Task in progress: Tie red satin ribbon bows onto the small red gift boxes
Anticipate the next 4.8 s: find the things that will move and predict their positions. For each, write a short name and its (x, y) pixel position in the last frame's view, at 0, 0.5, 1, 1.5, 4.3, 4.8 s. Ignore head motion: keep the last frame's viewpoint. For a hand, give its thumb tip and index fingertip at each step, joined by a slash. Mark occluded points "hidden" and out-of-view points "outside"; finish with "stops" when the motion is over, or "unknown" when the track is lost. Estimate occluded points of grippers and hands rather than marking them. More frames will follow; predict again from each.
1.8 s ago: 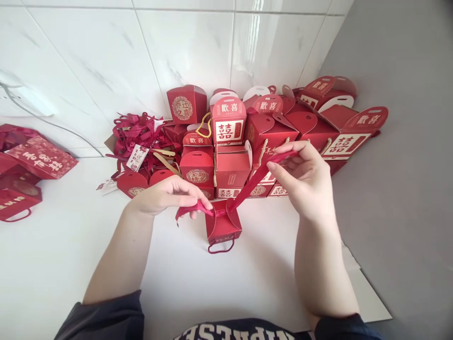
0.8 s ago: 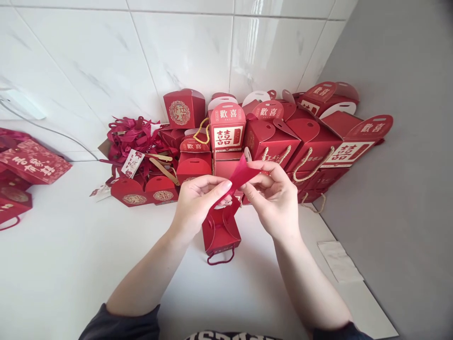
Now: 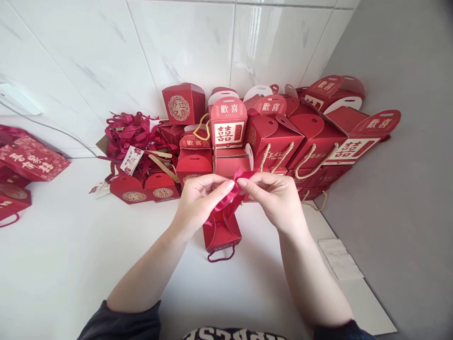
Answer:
small red gift box with dark cord handle: (222, 230) (222, 230) (222, 230) (224, 230) (236, 235) (234, 233)
red satin ribbon: (232, 191) (227, 197) (226, 209) (240, 188) hidden (254, 183)
left hand: (234, 183)/(236, 187) (233, 182)/(231, 193) (235, 190)/(233, 192) (226, 245)/(239, 201) (239, 246)/(232, 229) (235, 234)/(233, 229)
right hand: (240, 183)/(243, 193) (237, 190)/(239, 196) (236, 195)/(239, 199) (255, 179)/(260, 181) unknown

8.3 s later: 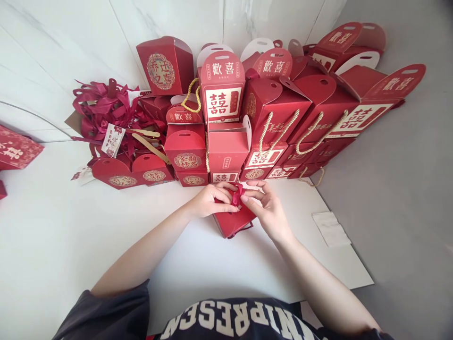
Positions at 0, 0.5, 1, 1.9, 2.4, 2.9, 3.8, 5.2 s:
red satin ribbon: (238, 195) (241, 196) (246, 195) (222, 215) (222, 214) (230, 210) (230, 210) (241, 214)
right hand: (244, 196)/(248, 187) (256, 188)/(256, 186) (258, 193)/(259, 191) (238, 213)/(228, 210) (253, 199)/(247, 200) (262, 189)/(264, 197) (240, 203)/(243, 204) (264, 190)/(262, 190)

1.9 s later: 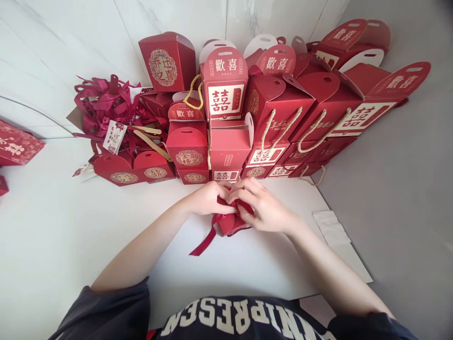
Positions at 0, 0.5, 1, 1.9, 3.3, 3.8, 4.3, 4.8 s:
red satin ribbon: (223, 212) (223, 211) (231, 207) (231, 208) (243, 211) (238, 206) stops
left hand: (236, 212)/(233, 213) (238, 213)/(235, 215) (238, 214)/(238, 214) (238, 216)/(237, 217) (234, 209)/(232, 215) (226, 198)/(228, 200) stops
right hand: (239, 210)/(229, 208) (254, 197)/(248, 198) (263, 187)/(265, 195) (241, 200)/(244, 201) (266, 187)/(263, 188) (237, 197)/(230, 196) (241, 196)/(233, 192) (242, 197)/(235, 194)

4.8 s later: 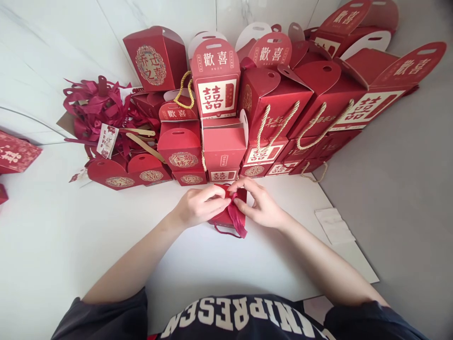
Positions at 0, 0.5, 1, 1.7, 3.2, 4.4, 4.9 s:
left hand: (225, 201)/(227, 202) (226, 204)/(228, 206) (229, 206)/(228, 206) (229, 206)/(231, 205) (229, 212)/(223, 207) (200, 228)/(196, 228) (205, 235)/(202, 233)
right hand: (239, 199)/(231, 196) (236, 198)/(239, 203) (242, 195)/(234, 190) (252, 197)/(246, 195) (244, 207)/(248, 208) (254, 204)/(266, 210) (252, 202)/(266, 207)

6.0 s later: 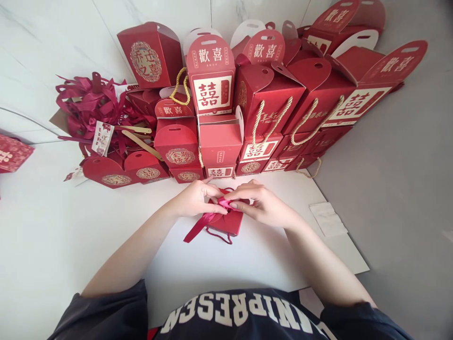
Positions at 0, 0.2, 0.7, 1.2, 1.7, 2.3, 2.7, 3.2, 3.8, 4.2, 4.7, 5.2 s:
left hand: (229, 213)/(228, 210) (230, 210)/(224, 211) (231, 209)/(221, 205) (228, 202)/(220, 203) (228, 203)/(220, 204) (228, 201)/(222, 203) (224, 210)/(223, 205) (219, 203)/(221, 208) (221, 201)/(212, 204) (221, 203)/(214, 211) (209, 203)/(201, 212) (215, 220)/(226, 224)
right hand: (232, 205)/(221, 205) (229, 208)/(218, 205) (227, 201)/(227, 200) (228, 205)/(228, 203) (232, 198)/(229, 201) (233, 210)/(228, 213) (230, 211)/(228, 209) (232, 202)/(230, 203) (229, 203)/(228, 202) (230, 203)/(230, 205) (241, 199)/(244, 202) (239, 198)/(236, 193)

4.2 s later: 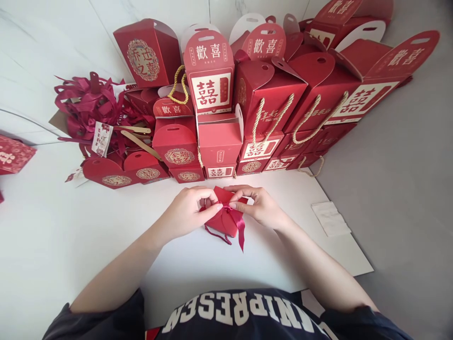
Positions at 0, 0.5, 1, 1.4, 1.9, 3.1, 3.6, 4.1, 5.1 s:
left hand: (221, 204)/(214, 212) (209, 204)/(201, 212) (215, 221)/(226, 225) (206, 211)/(208, 215) (209, 210)/(216, 207) (207, 204)/(218, 204) (205, 199)/(211, 202) (217, 195)/(212, 205) (221, 213)/(205, 209)
right hand: (230, 204)/(230, 206) (241, 199)/(244, 203) (239, 199)/(236, 193) (236, 201)/(237, 201) (238, 200)/(238, 200) (236, 195)/(231, 192) (232, 199)/(234, 206) (236, 196)/(238, 207) (238, 193)/(241, 207)

